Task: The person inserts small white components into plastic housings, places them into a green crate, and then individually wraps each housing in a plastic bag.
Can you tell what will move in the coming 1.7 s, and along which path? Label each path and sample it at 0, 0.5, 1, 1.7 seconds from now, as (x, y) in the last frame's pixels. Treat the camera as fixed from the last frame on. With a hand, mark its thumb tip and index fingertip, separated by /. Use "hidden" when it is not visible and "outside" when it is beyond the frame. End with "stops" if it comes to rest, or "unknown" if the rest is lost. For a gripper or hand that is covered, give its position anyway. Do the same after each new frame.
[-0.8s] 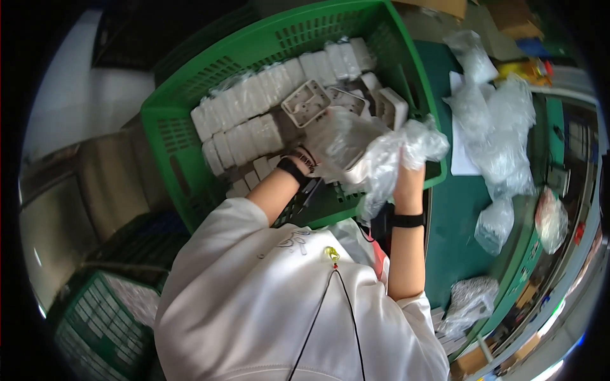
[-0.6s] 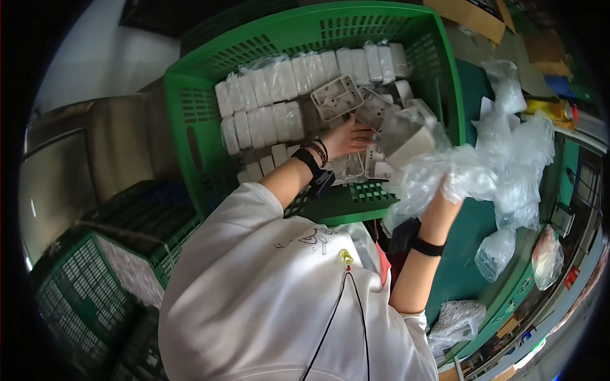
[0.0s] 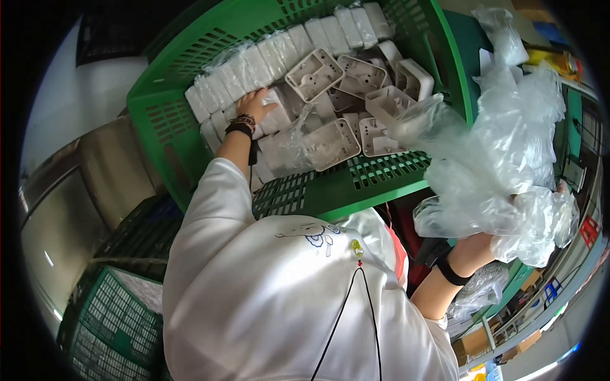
bunch of clear plastic bags: (491, 200) (463, 196) (409, 182) (416, 177)
white plastic housing: (278, 110) (294, 102) stops
left hand: (269, 103)/(265, 91) (256, 91)/(256, 90) (265, 90)/(262, 84) (255, 98)/(251, 99)
right hand: (508, 222)/(512, 205) (440, 208)/(472, 192) (404, 200)/(407, 186) (413, 203)/(421, 191)

